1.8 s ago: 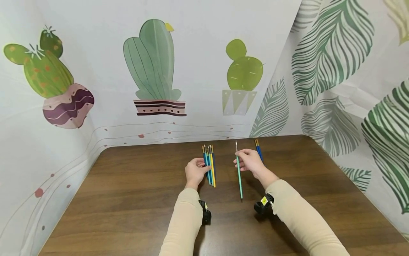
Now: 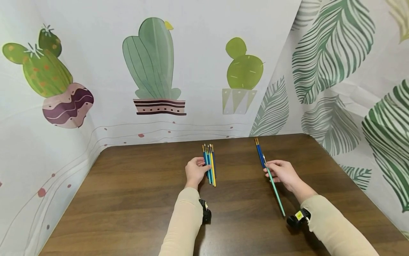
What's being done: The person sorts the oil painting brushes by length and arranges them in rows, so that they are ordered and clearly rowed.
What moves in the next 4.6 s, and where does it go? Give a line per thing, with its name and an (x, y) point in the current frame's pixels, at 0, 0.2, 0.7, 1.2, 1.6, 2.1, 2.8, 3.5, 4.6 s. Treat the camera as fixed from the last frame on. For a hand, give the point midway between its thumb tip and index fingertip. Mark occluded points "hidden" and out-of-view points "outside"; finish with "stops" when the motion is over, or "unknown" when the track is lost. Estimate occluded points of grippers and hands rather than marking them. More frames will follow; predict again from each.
long mint green paintbrush: (274, 186) (275, 189) (276, 193) (275, 196) (276, 198) (276, 199) (277, 200) (276, 196) (276, 196)
right hand: (268, 165) (269, 168) (271, 172) (270, 175) (269, 176) (268, 179) (269, 179) (270, 171) (249, 160)

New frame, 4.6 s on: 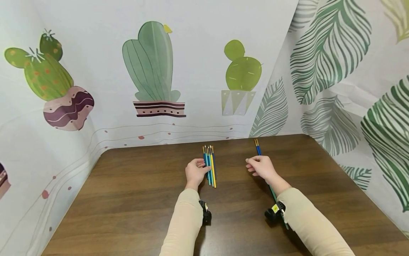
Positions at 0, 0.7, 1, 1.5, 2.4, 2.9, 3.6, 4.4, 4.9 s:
right hand: (248, 161) (227, 159) (219, 157) (217, 156) (214, 157) (213, 159) (213, 158) (214, 159) (220, 155)

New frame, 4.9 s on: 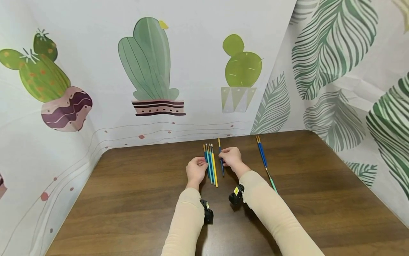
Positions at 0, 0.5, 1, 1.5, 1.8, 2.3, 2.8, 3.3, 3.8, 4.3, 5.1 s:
short dark blue paintbrush: (221, 158) (231, 157) (244, 155) (257, 152) (261, 152) (266, 151) stops
right hand: (221, 154) (230, 152) (244, 149) (257, 146) (263, 146) (267, 146) (266, 148) (266, 148) (266, 148) (266, 148) (268, 144)

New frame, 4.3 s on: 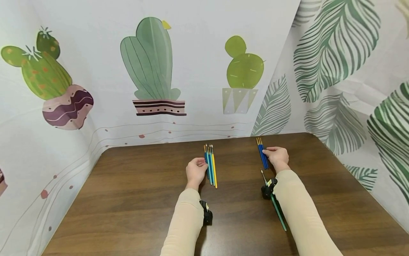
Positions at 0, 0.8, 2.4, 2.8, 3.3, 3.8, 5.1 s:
right hand: (267, 150) (269, 146) (231, 153) (224, 156) (217, 157) (216, 157) (213, 158)

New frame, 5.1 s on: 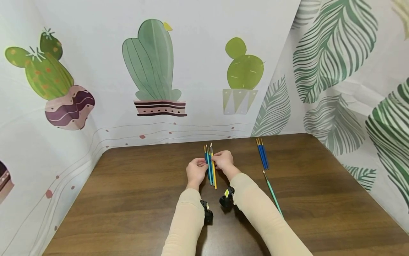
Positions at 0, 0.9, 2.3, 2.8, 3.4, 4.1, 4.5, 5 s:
long yellow paintbrush: (213, 166) (219, 166) (241, 167) (250, 170) (264, 175) (279, 187) (280, 194) (281, 199)
right hand: (213, 158) (218, 157) (241, 157) (249, 159) (263, 163) (275, 175) (277, 181) (277, 186)

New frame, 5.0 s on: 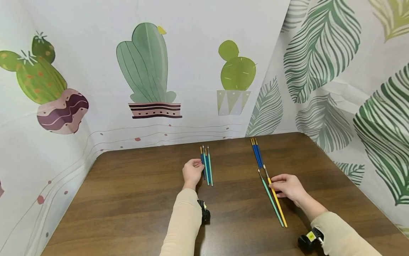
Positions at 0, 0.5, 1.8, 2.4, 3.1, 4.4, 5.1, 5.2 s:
right hand: (271, 184) (270, 186) (264, 168) (244, 160) (227, 157) (211, 156) (207, 159) (207, 160)

